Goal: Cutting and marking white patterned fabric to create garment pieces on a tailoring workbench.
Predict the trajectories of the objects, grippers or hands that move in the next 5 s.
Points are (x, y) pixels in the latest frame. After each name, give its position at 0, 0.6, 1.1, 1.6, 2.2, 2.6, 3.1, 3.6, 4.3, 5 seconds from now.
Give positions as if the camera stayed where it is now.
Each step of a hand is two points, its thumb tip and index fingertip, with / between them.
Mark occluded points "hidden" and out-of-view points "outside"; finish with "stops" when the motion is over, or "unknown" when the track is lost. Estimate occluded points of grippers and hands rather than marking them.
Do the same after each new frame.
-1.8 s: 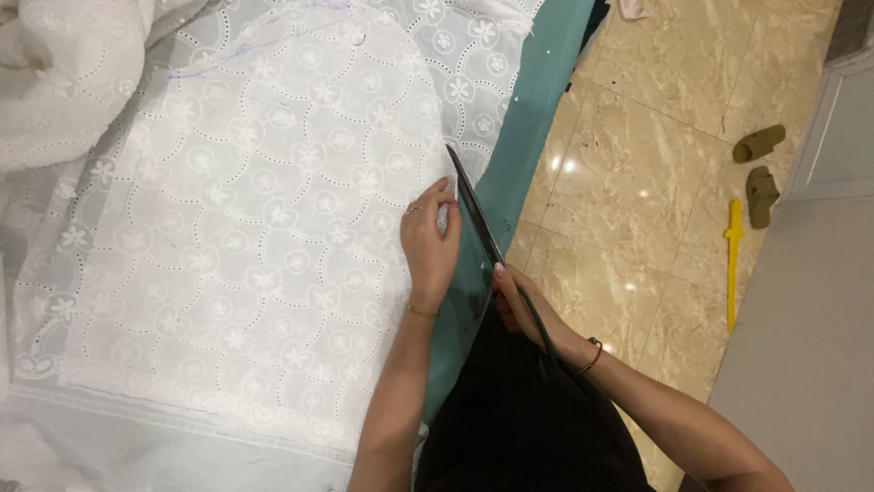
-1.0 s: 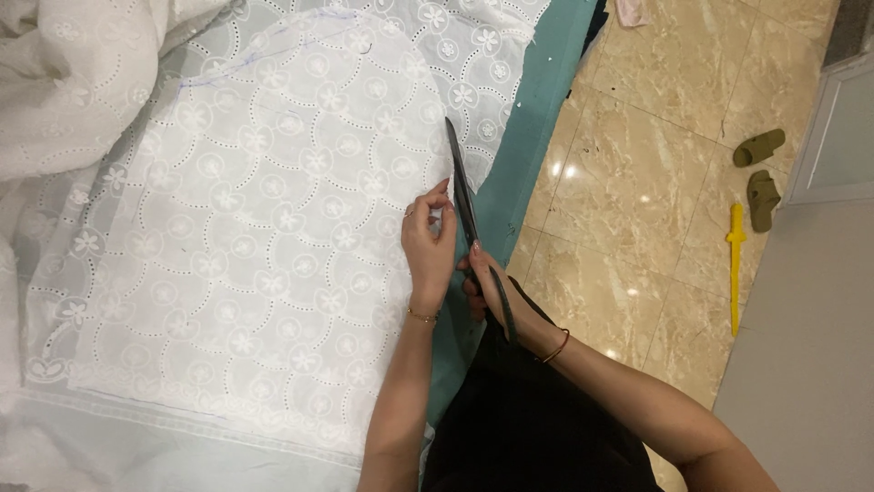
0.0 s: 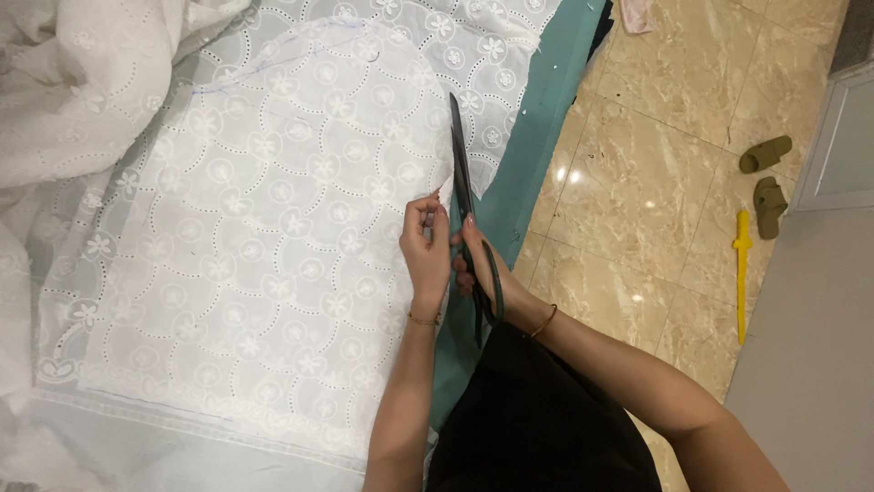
large black tailor's scissors: (467, 212) (468, 203) (467, 198) (473, 195) (481, 167) (502, 154) (511, 145) (512, 134) (531, 115) (529, 88)
white embroidered sleeve piece: (273, 243) (270, 244) (272, 246) (273, 246) (281, 240) (285, 234) (292, 237) (300, 221) stops
left hand: (441, 210)/(442, 207) (441, 209)/(441, 207) (440, 209)/(440, 206) (441, 208)/(442, 205) (449, 208)/(448, 205) (458, 200)/(456, 196) (468, 200)/(465, 198) (446, 83)/(431, 51) (457, 72)/(428, 36) (457, 60)/(417, 23)
right hand: (471, 216)/(453, 246) (474, 206)/(459, 242) (471, 203)/(456, 238) (483, 197)/(468, 235) (485, 167)/(479, 208) (507, 151)/(506, 194) (517, 142)/(508, 183) (519, 135)/(514, 174) (540, 114)/(544, 153) (540, 91)/(543, 126)

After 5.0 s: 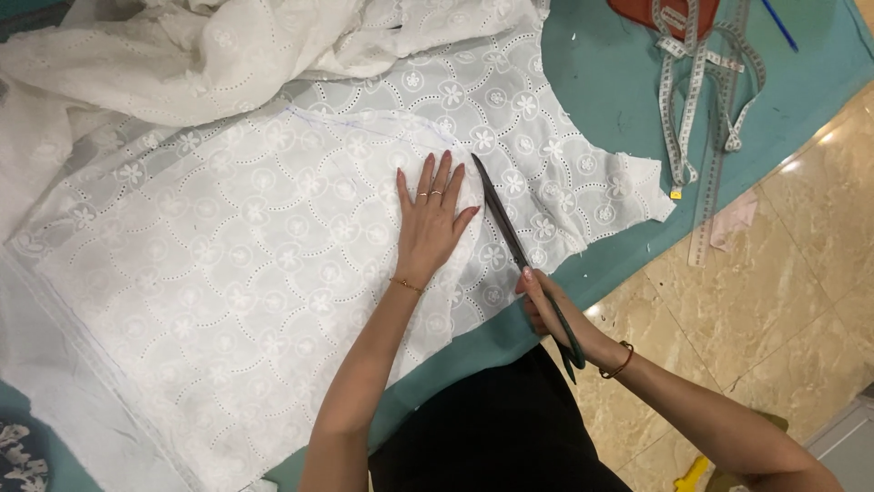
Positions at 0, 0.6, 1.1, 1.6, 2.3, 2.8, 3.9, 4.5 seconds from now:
large black tailor's scissors: (523, 264) (540, 261) (536, 230) (537, 225) (546, 203) (543, 190) (552, 148) (534, 124)
left hand: (477, 209)/(459, 166) (480, 203)/(458, 161) (473, 181)/(446, 139) (476, 180)/(453, 136) (464, 169)/(439, 128) (465, 164)/(439, 122) (452, 149)/(420, 107) (450, 144)/(415, 103)
right hand: (528, 273)/(521, 299) (549, 269)/(536, 292) (543, 240)/(532, 263) (542, 234)/(541, 261) (555, 211)/(551, 235) (549, 194)/(555, 224) (563, 156)/(560, 180) (540, 127)/(539, 156)

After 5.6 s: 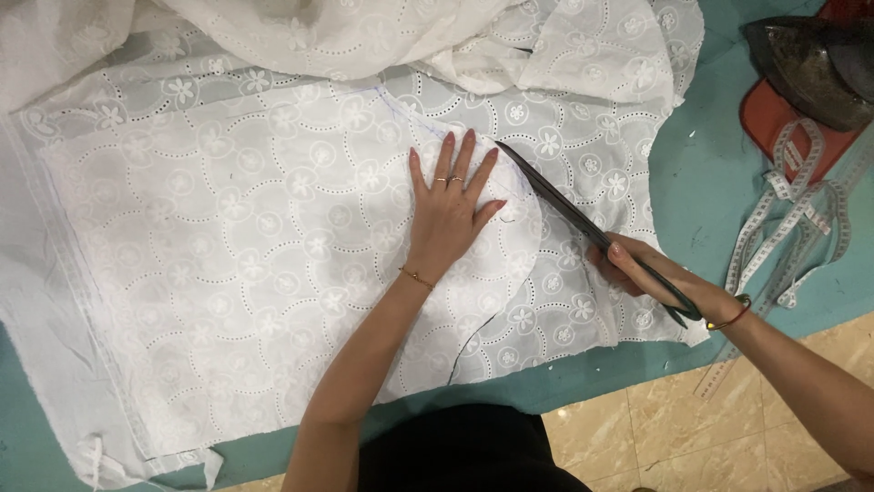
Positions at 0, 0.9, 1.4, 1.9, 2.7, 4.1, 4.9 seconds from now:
large black tailor's scissors: (601, 239) (563, 204) (573, 218) (587, 227) (581, 202) (585, 204) (602, 233)
left hand: (506, 202)/(495, 149) (484, 191)/(460, 140) (481, 186)/(453, 135) (471, 186)/(436, 141) (478, 190)/(444, 142) (480, 187)/(446, 140) (503, 205)/(477, 152)
right hand: (607, 246)/(596, 274) (561, 220)/(576, 235) (567, 230)/(574, 247) (593, 234)/(594, 263) (585, 212)/(594, 235) (586, 225)/(591, 230) (620, 237)/(584, 250)

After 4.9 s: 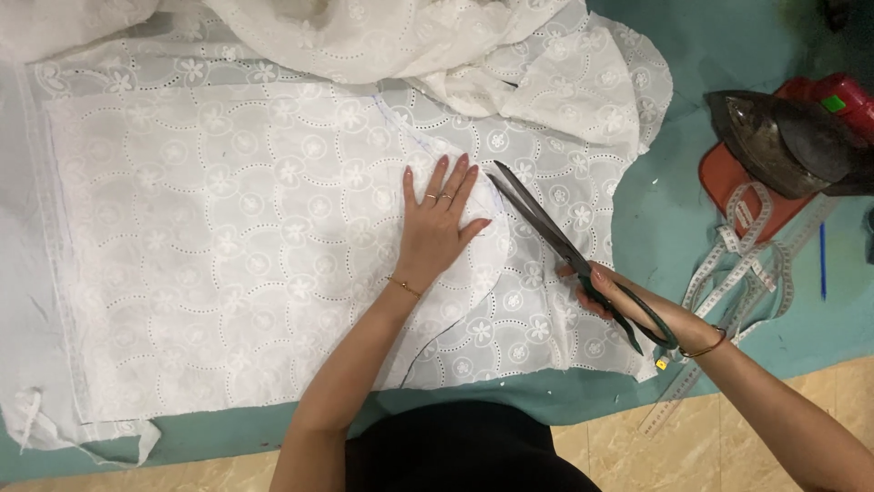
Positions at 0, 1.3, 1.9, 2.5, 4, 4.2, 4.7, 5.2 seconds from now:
large black tailor's scissors: (579, 262) (568, 246) (567, 237) (567, 216) (556, 195) (559, 191) (565, 208) (576, 305)
left hand: (491, 222)/(474, 168) (490, 221)/(469, 168) (490, 220)/(467, 167) (487, 212)/(453, 159) (471, 190)/(436, 142) (471, 188)/(437, 140) (470, 190)/(436, 143) (497, 254)/(475, 201)
right hand: (596, 267)/(560, 277) (575, 253)/(568, 278) (569, 249)/(575, 269) (575, 227)/(577, 252) (555, 206)/(556, 218) (557, 205)/(563, 219) (565, 222)/(574, 235) (575, 336)/(572, 310)

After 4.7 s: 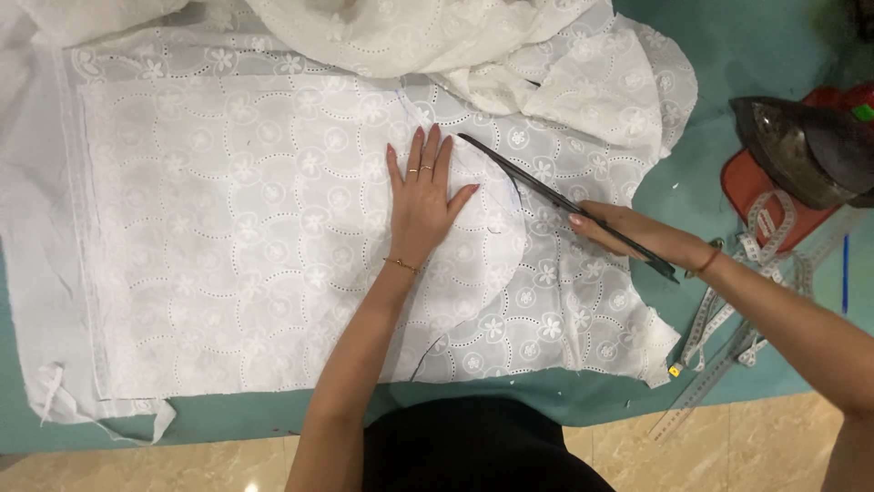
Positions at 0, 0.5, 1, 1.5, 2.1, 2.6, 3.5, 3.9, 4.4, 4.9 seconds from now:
large black tailor's scissors: (571, 208) (579, 306) (627, 208) (609, 222) (587, 238) (614, 239) (547, 201) (550, 204) (552, 204) (543, 209)
large white embroidered fabric: (451, 38) (451, 38) (521, 105) (506, 86) (491, 68) (487, 42) (497, 54) stops
left hand: (477, 187)/(445, 139) (502, 251)/(482, 198) (503, 261)/(485, 208) (508, 271)/(505, 222) (456, 223)/(460, 185) (361, 30)/(362, 17) (440, 186)/(423, 137) (447, 195)/(441, 147) (449, 196)/(442, 145) (437, 180)/(412, 124)
right hand: (570, 222)/(579, 235) (576, 336)/(574, 310) (615, 243)/(627, 213) unknown

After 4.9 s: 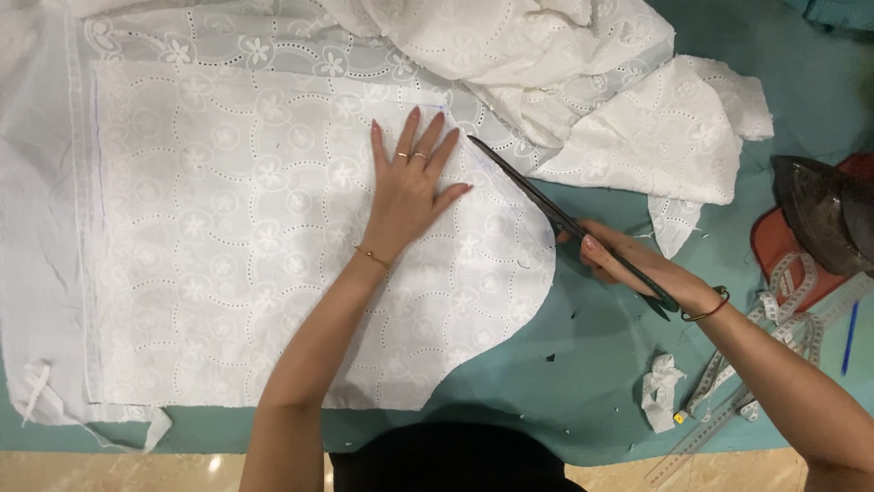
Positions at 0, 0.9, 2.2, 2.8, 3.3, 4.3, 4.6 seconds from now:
large black tailor's scissors: (574, 228) (555, 235) (525, 231) (514, 232) (494, 222) (491, 212) (499, 211)
left hand: (472, 189)/(454, 133) (462, 179)/(447, 125) (458, 176)/(437, 118) (457, 173)/(432, 115) (458, 174)/(430, 113) (458, 173)/(432, 113) (459, 172)/(437, 115)
right hand: (580, 240)/(558, 244) (556, 245)/(567, 272) (516, 246)/(531, 262) (508, 248)/(516, 259) (487, 238)/(493, 253) (492, 222)/(491, 256) (501, 225)/(496, 251)

